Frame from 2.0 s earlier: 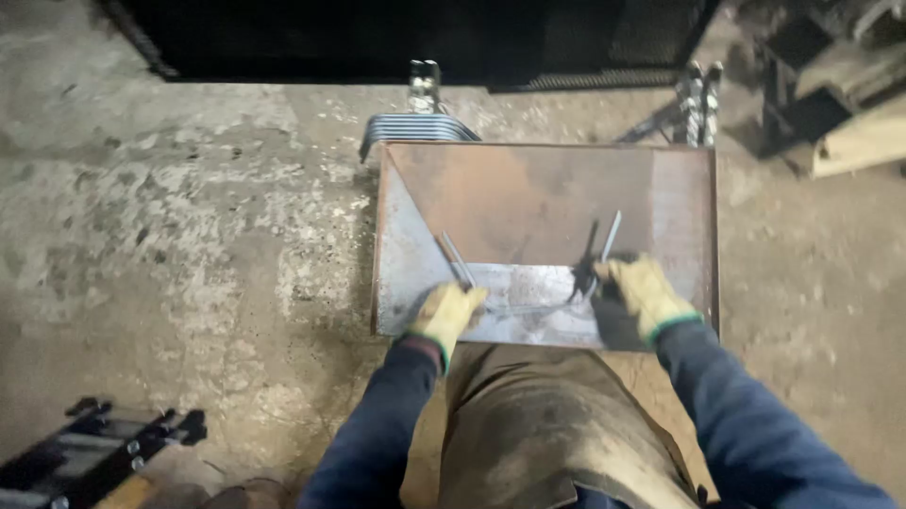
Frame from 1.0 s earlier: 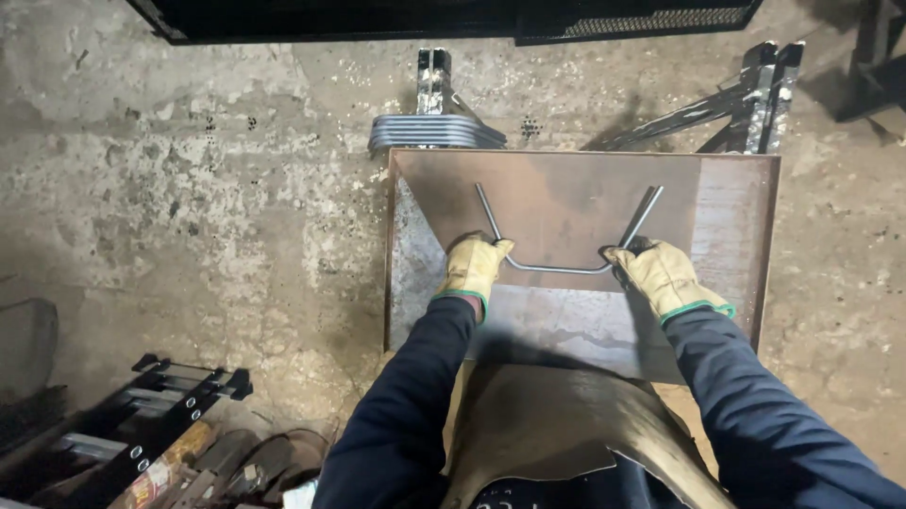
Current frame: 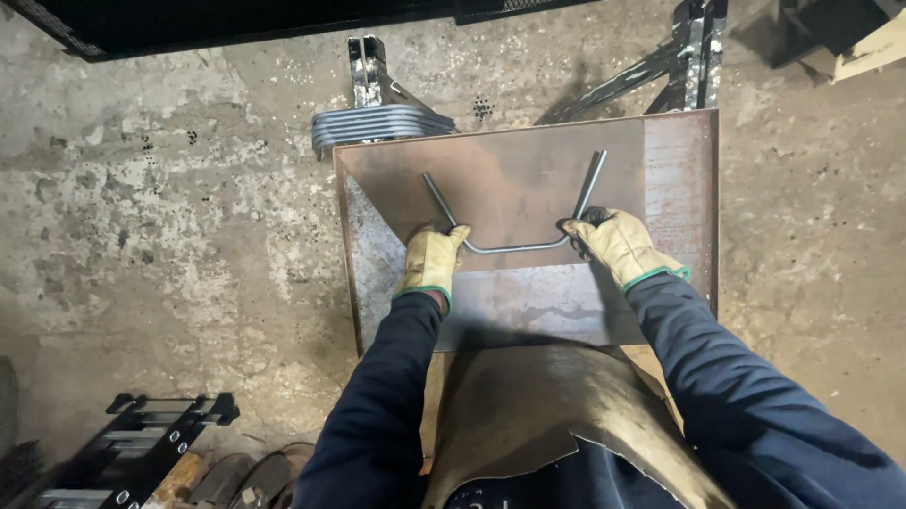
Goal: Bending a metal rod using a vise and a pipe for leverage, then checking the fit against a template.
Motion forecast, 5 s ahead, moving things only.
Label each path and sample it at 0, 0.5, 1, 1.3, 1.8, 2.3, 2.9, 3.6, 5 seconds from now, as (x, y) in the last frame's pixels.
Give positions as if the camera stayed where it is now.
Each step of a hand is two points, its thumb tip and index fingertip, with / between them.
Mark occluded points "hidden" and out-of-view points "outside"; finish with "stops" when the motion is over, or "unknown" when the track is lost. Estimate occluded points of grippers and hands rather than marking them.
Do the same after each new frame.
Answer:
U-shaped bent steel rod: (517, 249) (516, 249) (516, 251) (518, 250) (520, 250) (575, 260) (565, 262) (524, 255) (514, 252)
left hand: (466, 226)/(442, 234) (464, 225)/(445, 240) (464, 225)/(449, 241) (466, 226)/(449, 245) (470, 226)/(454, 244) (511, 262)/(523, 273) (598, 358)/(620, 353) (462, 227)/(447, 250) (454, 222)/(443, 241)
right hand: (565, 225)/(572, 239) (559, 229)/(578, 227) (559, 232)/(580, 225) (562, 225)/(584, 226) (578, 182)/(610, 183) (683, 143)/(662, 164) (670, 138)/(649, 167) (572, 222)/(582, 226) (559, 225)/(568, 244)

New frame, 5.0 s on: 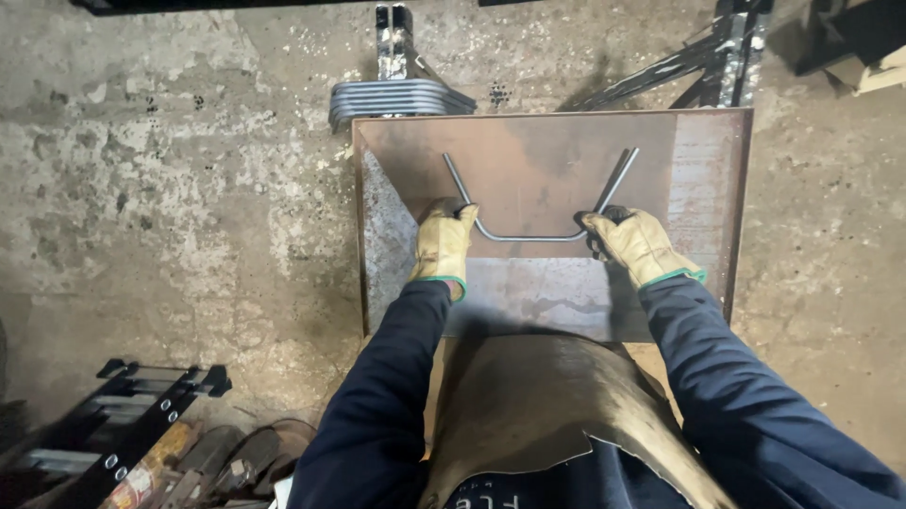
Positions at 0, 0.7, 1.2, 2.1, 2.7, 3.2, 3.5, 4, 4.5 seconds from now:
U-shaped bent steel rod: (535, 239) (530, 238) (529, 238) (555, 276) (560, 265) (502, 335) outside outside outside
left hand: (475, 205)/(462, 224) (479, 203)/(461, 224) (479, 219)/(476, 234) (515, 396)/(522, 355) (561, 419)/(559, 380) outside outside outside outside
right hand: (584, 214)/(591, 235) (593, 212)/(612, 228) (602, 230)/(615, 221) (581, 211)/(579, 213) (563, 201)/(565, 203) (459, 386)/(461, 373) outside outside outside

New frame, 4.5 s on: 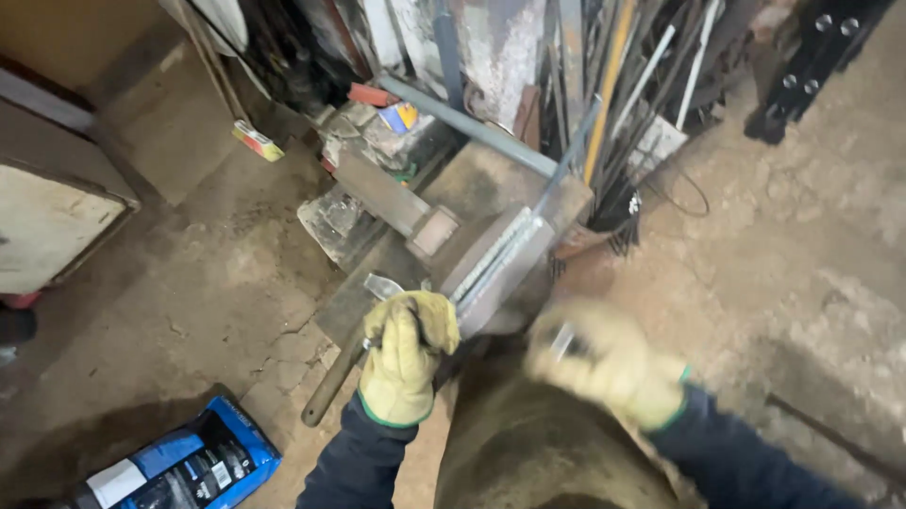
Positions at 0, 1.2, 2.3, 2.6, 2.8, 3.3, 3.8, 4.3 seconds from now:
U-shaped bent steel rod: (495, 262) (504, 265) (508, 265) (524, 291) (535, 292) (503, 258) (508, 252) (508, 252)
wooden-handled hammer: (344, 361) (344, 361) (344, 361) (344, 361) (344, 361) (344, 361) (374, 318) (442, 498)
steel vise handle: (562, 344) (555, 345) (587, 288) (597, 284) (593, 282) (583, 276) stops
left hand: (422, 309)/(441, 335) (414, 306)/(433, 328) (401, 329)/(405, 320) (433, 286)/(434, 266) (439, 270)/(438, 252) (384, 336)/(398, 297) (361, 384)/(364, 375) outside/(343, 478)
right hand: (538, 368)/(540, 337) (527, 357)/(524, 352) (618, 244)/(636, 241) (579, 157)/(585, 142) (542, 156)/(543, 138) (577, 261)/(598, 222) (507, 433)/(523, 431) (403, 463)/(403, 445)

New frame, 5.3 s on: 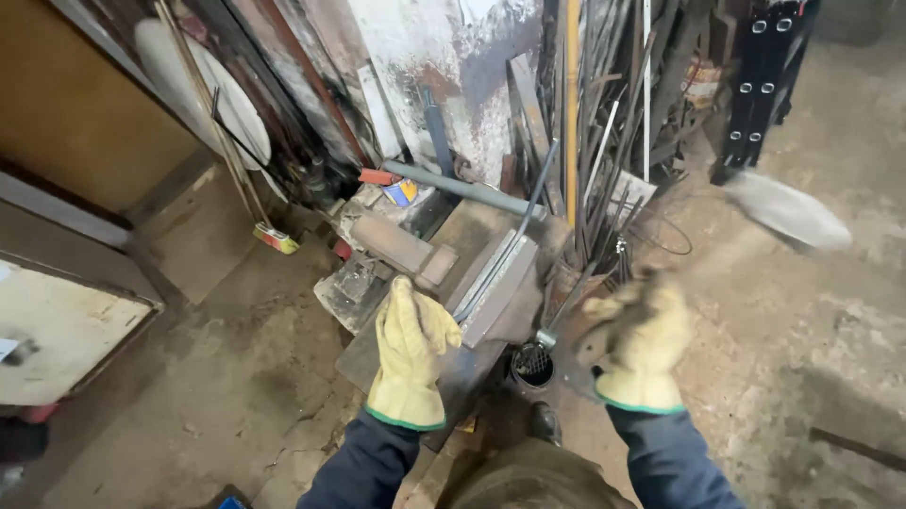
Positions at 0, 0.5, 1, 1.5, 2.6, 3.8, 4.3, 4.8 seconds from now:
U-shaped bent steel rod: (493, 273) (494, 262) (496, 272) (499, 279) (506, 270) (514, 285) (548, 226) (827, 408)
wooden-handled hammer: (715, 262) (698, 232) (714, 258) (648, 256) (376, 364) (360, 343) (360, 343) hidden
steel vise handle: (571, 298) (571, 298) (571, 298) (571, 298) (571, 298) (609, 327) hidden hidden
left hand: (396, 281)/(426, 329) (400, 280)/(439, 331) (407, 288)/(432, 334) (414, 289)/(445, 316) (377, 422)/(351, 432) (440, 269)/(456, 276) (548, 246)/(547, 261) outside
right hand: (651, 281)/(624, 275) (669, 259)/(637, 276) (659, 275)/(635, 272) (611, 270)/(596, 277) (545, 425)/(562, 393) (604, 276)/(592, 264) (624, 448)/(622, 429) outside

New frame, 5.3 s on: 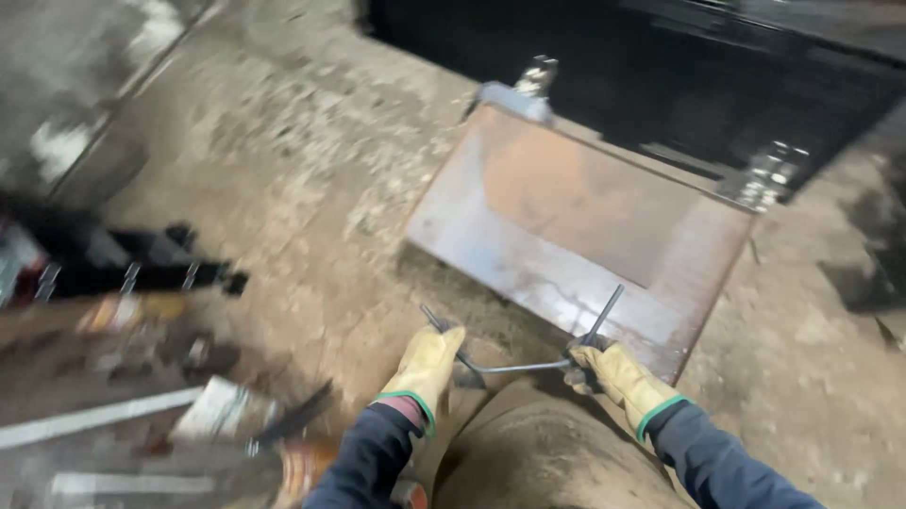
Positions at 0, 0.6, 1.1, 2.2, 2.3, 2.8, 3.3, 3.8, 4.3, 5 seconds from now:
U-shaped bent steel rod: (524, 368) (554, 244) (554, 240) (552, 236) (552, 234) (557, 238) (555, 234) (557, 226) stops
left hand: (458, 326)/(460, 336) (531, 174)/(519, 182) (533, 175)/(513, 178) (533, 168)/(512, 178) (533, 167)/(514, 178) (533, 165)/(516, 173) (534, 164)/(520, 172) (534, 164)/(518, 174) (536, 162)/(524, 174) (517, 158)/(501, 172)
right hand: (576, 349)/(571, 348) (598, 230)/(595, 250) (600, 211)/(601, 235) (598, 216)/(598, 229) (598, 212)/(599, 228) (598, 223)/(610, 238) (598, 219)/(607, 234) (599, 209)/(598, 224) (624, 236)/(627, 251) (621, 237)/(635, 252)

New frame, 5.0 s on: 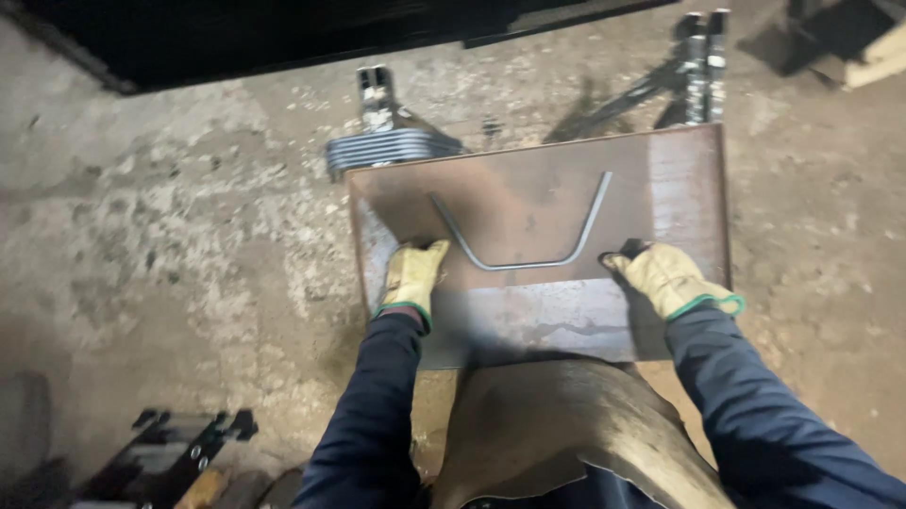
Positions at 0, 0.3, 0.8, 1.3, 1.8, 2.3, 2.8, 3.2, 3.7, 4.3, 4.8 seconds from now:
U-shaped bent steel rod: (525, 264) (528, 261) (526, 262) (574, 279) (575, 272) (532, 256) (516, 259) (518, 263) (524, 262) (524, 282) (543, 369)
left hand: (440, 239)/(432, 257) (455, 202)/(436, 218) (446, 210)/(439, 213) (620, 374)/(584, 378) (569, 356)/(581, 339) (473, 234)/(450, 244) (469, 236)/(448, 266) (465, 245)/(448, 265) (470, 243)/(451, 262) (473, 275)/(464, 282) (491, 340)/(476, 364)
right hand: (606, 257)/(624, 255) (584, 189)/(610, 199) (595, 208)/(615, 203) (678, 133)/(653, 157) (652, 133)/(650, 152) (579, 218)/(617, 227) (563, 237)/(587, 232) (561, 238)/(573, 250) (576, 225)/(581, 244) (569, 253)/(586, 264) (589, 335)/(610, 349)

